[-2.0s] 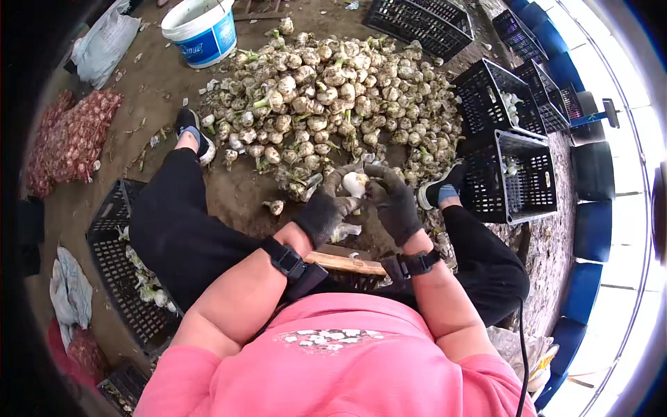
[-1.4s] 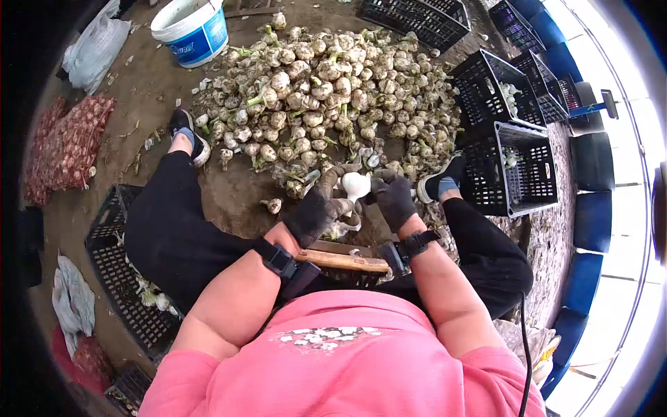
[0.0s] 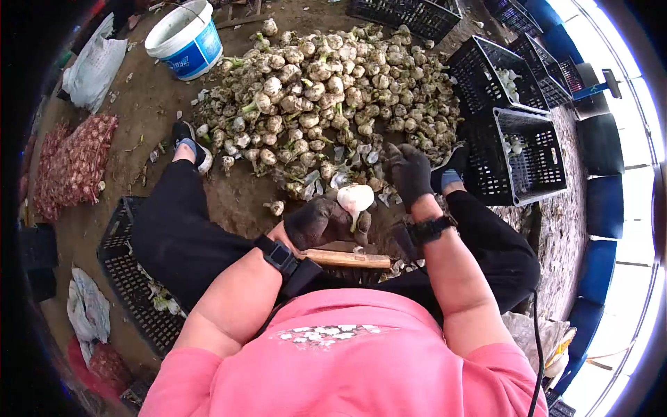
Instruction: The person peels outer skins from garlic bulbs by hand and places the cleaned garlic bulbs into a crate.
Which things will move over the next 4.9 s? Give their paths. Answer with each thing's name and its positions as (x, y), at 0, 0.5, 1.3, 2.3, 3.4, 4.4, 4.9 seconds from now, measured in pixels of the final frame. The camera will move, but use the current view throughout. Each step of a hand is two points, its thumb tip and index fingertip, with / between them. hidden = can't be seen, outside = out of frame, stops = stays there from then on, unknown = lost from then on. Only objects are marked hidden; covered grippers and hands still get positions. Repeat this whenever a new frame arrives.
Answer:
garlic bulb: (355, 198) (473, 125) hidden hidden hidden hidden hidden
garlic bulb: hidden (378, 177) (362, 180) (354, 190) (345, 183) (368, 197) (496, 125)
left hand: (346, 222)/(371, 201) (351, 210)/(357, 208) (350, 179)/(353, 183) (343, 197)/(365, 173) (354, 199)/(348, 173) (356, 218)/(371, 178) (358, 233)/(362, 211)
right hand: (390, 147)/(384, 157) (474, 128)/(466, 122) (360, 192)/(364, 159) (363, 180)/(356, 175) (345, 190)/(353, 194) (379, 167)/(378, 160) (453, 137)/(446, 129)

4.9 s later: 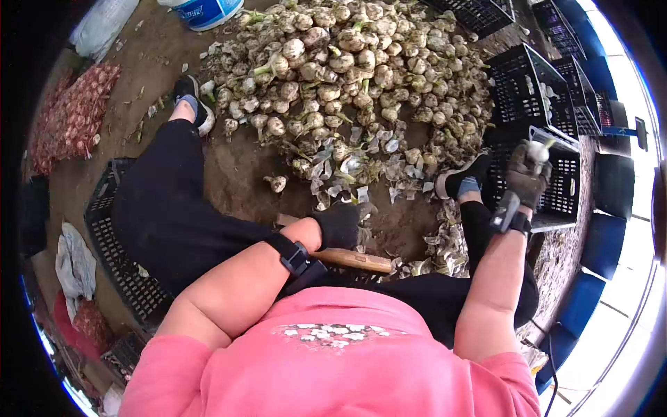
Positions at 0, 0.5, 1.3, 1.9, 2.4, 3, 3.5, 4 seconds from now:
garlic bulb: hidden hidden hidden hidden (375, 195) (377, 197) (379, 181) (392, 198)
left hand: (365, 233)/(373, 208) (357, 239)/(359, 230) (346, 220)/(354, 204) (345, 198)/(354, 191) (365, 173)/(373, 161) (361, 187)/(372, 169) (364, 180)/(373, 161) (368, 199)/(393, 173)
right hand: (488, 151)/(483, 141) (319, 192)/(317, 164) (382, 198)/(381, 188) (355, 152)/(365, 138) (363, 212)/(378, 166) (368, 204)/(378, 168) (366, 195)/(388, 149) (386, 187)/(394, 165)

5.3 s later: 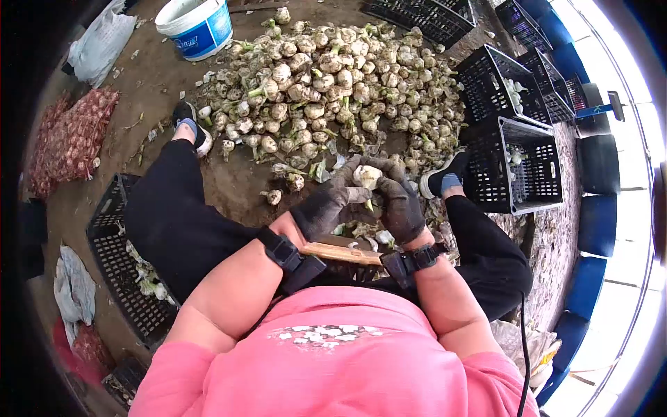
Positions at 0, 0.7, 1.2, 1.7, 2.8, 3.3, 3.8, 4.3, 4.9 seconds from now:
garlic bulb: (367, 177) (353, 178) (366, 180) (398, 173) hidden hidden hidden hidden hidden
garlic bulb: hidden hidden hidden hidden (351, 172) (355, 176) (360, 174) stops
left hand: (368, 190)/(375, 165) (343, 195)/(353, 163) (356, 199)/(371, 168) (358, 201)/(366, 188) (345, 168)/(347, 160) (347, 163)/(351, 162) (347, 175)/(353, 155) (347, 178)/(359, 160) (346, 174)/(353, 153)
right hand: (384, 177)/(372, 163) (363, 180)/(364, 183) (387, 173)/(383, 160) (393, 171)/(389, 163) (355, 164)/(357, 168) (352, 189)/(360, 160) (358, 187)/(367, 160) (376, 172)/(368, 160) (361, 185)/(363, 167)

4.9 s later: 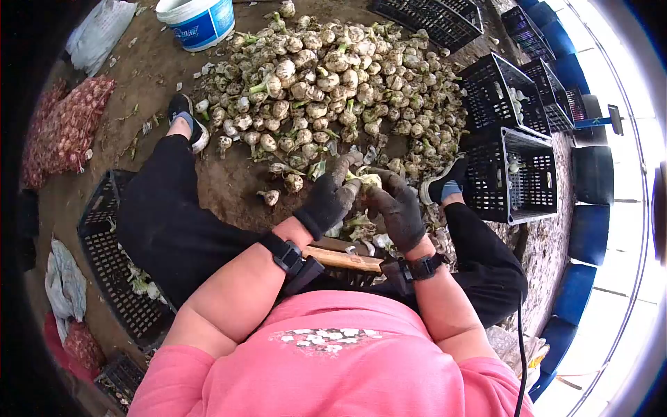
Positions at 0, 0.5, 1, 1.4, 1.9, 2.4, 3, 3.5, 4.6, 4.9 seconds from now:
garlic bulb: (370, 185) (372, 184) (378, 194) (389, 192) (380, 188) (377, 181) (357, 180) (363, 186) (412, 171) hidden
left hand: (352, 182)/(360, 160) (356, 182)/(372, 165) (359, 202)/(384, 175) (338, 193)/(339, 195) (360, 188)/(363, 179) (363, 187)/(367, 171) (353, 196)/(352, 167) (358, 199)/(363, 177) (353, 221)/(361, 206) (359, 228)/(371, 211)
right hand: (368, 194)/(369, 175) (370, 191)/(372, 172) (367, 205)/(371, 173) (392, 187)/(379, 174) (391, 190)/(382, 175) (384, 191)/(383, 169) (358, 193)/(371, 195) (377, 196)/(371, 201) (425, 164)/(416, 159) (392, 143)/(392, 138)

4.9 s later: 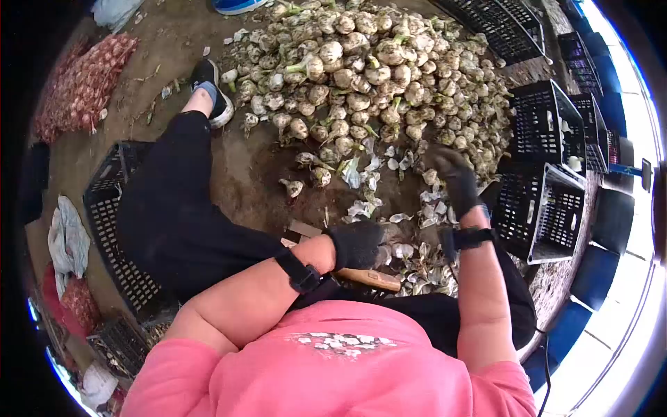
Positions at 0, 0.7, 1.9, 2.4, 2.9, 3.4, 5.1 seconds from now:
garlic bulb with long stem: (321, 176) (321, 176) (380, 190) (394, 195) (399, 199) (394, 190) (398, 212)
left hand: (385, 250)/(401, 233) (369, 216)/(369, 216) (372, 189)/(375, 178) (375, 201)/(393, 173) (366, 189)/(375, 190) (384, 189)/(394, 184) (370, 195)/(374, 194)
right hand: (437, 160)/(437, 153) (356, 210)/(357, 192) (374, 219)/(395, 182) (403, 214)/(397, 197) (401, 217)/(403, 194) (388, 225)/(407, 189) (398, 230)/(401, 208)

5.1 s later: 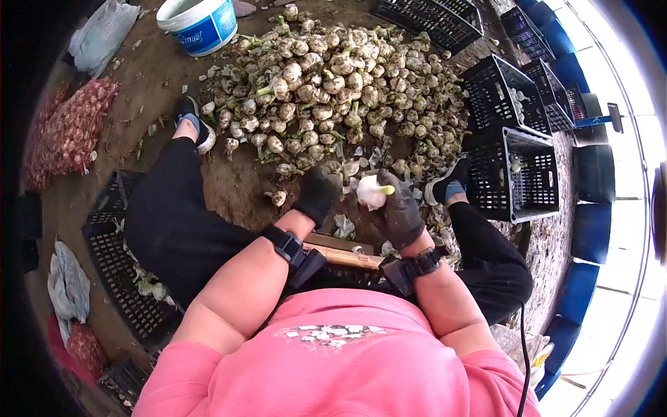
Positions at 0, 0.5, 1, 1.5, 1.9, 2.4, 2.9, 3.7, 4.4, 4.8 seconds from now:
garlic bulb with long stem: (371, 192) (369, 180) (355, 182) (388, 209) (363, 177) (364, 180) (366, 188) (367, 209) (367, 191) (514, 133)
left hand: (342, 179)/(346, 179) (369, 195)/(374, 168) (351, 199)/(358, 168) (373, 221)/(391, 182) (356, 199)/(368, 162) (361, 206)/(380, 180) (362, 208)/(381, 178) (349, 198)/(372, 175) (345, 185)/(358, 169) (367, 224)/(375, 201)
right hand: (368, 194)/(366, 174) (381, 179)/(376, 164) (361, 191)/(373, 191) (377, 172)/(371, 171) (381, 181)/(381, 181) (399, 170)/(400, 166) (394, 167)/(392, 165) (360, 224)/(373, 200) (385, 215)/(390, 191) (513, 139)/(506, 136)

